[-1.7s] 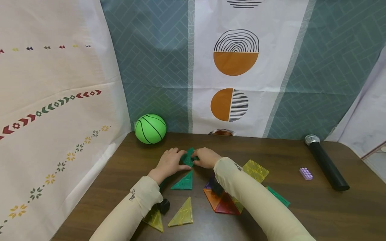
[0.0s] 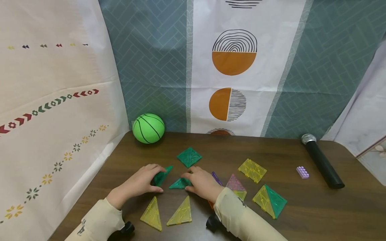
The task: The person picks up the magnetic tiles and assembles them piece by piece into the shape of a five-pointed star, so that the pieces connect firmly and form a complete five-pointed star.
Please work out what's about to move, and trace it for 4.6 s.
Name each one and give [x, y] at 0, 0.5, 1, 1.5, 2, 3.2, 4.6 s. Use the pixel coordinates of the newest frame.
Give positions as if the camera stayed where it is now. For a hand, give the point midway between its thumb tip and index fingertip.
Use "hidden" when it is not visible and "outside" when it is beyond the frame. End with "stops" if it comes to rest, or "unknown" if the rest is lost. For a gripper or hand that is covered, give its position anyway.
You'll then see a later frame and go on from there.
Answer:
green triangular tile: [161, 177] [161, 177] [165, 179] [168, 182] [174, 183] [176, 181] [176, 181]
yellow triangular tile: [152, 215] [152, 215] [152, 215] [152, 215] [152, 215] [154, 220] [161, 217]
left hand: [163, 182] [160, 183] [165, 186] [169, 188] [175, 189] [166, 201] [169, 216]
right hand: [181, 183] [184, 185] [186, 186] [185, 186] [184, 185] [183, 200] [184, 212]

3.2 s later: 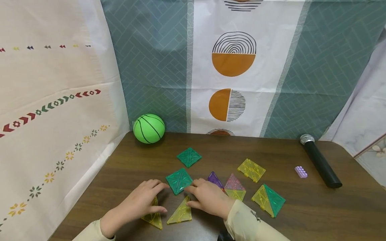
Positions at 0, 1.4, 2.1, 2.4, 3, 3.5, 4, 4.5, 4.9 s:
yellow triangular tile: [154, 218] [162, 215] [170, 215] [174, 216] [179, 219] [182, 221] [185, 218] [184, 226] [184, 226]
yellow triangular tile: [182, 213] [185, 214] [190, 213] [190, 214] [188, 219] [191, 221] [194, 222] stops
left hand: [166, 200] [169, 214] [177, 216] [180, 219] [184, 222] [187, 221] [190, 212] [204, 194] [213, 194]
right hand: [183, 199] [184, 211] [190, 211] [190, 212] [188, 217] [190, 217] [198, 209] [217, 187] [231, 187]

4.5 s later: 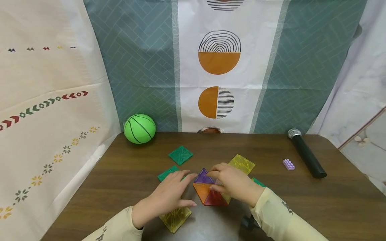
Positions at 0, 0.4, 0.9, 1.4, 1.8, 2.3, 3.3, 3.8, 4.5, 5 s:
left hand: [194, 190] [204, 190] [208, 190] [208, 188] [208, 187] [199, 178] [196, 176] [195, 176] stops
right hand: [207, 183] [221, 182] [224, 185] [223, 179] [225, 177] [225, 177] [227, 175] [228, 174] [228, 171] [229, 170]

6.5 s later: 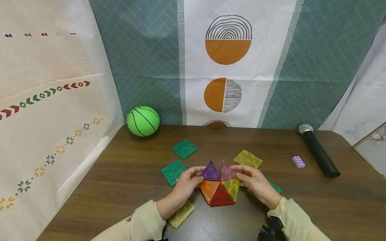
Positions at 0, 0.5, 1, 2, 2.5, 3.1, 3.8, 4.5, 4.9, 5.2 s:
multicolored five-triangle tile assembly: [221, 182] [221, 186] [221, 187] [221, 189] [221, 190] [219, 185] [217, 177] [216, 173] stops
left hand: [203, 174] [207, 176] [212, 181] [214, 196] [213, 197] [210, 191] [209, 181] [208, 176] [208, 175] [202, 171]
right hand: [232, 171] [229, 173] [226, 177] [225, 189] [226, 196] [225, 191] [222, 181] [220, 176] [220, 174] [221, 171]

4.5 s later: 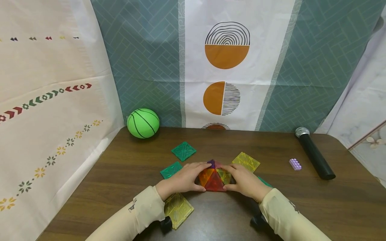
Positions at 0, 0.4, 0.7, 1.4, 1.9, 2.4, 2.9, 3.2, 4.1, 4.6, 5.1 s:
green triangular tile: [180, 151] [180, 151] [180, 151] [180, 151] [181, 150] [180, 150] [180, 149] [181, 146] [188, 147] [193, 153] [197, 157]
green triangular tile: [188, 151] [188, 151] [188, 151] [188, 151] [188, 151] [188, 150] [188, 149] [189, 146] [197, 144] [201, 149] [203, 153]
left hand: [207, 177] [207, 177] [201, 173] [187, 153] [182, 152] [182, 152] [183, 151] [184, 148] [184, 144] [189, 151] [192, 155]
right hand: [219, 177] [218, 176] [220, 172] [205, 151] [196, 147] [191, 150] [190, 148] [193, 143] [198, 139] [201, 145] [201, 151]

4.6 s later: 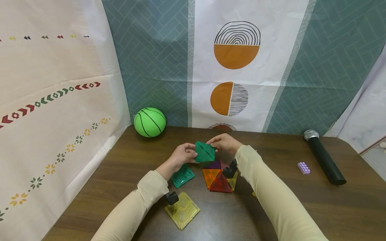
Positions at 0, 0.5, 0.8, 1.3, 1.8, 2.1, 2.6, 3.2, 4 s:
green triangular tile: [202, 155] [205, 159] [207, 161] [208, 163] [215, 163] stops
green triangular tile: [208, 150] [210, 155] [213, 157] stops
left hand: [195, 151] [198, 155] [199, 157] [200, 156] [201, 146] [210, 143] [226, 149] [239, 158] [244, 164]
right hand: [207, 145] [208, 152] [208, 153] [209, 154] [214, 148] [221, 143] [234, 141] [246, 147] [257, 162]

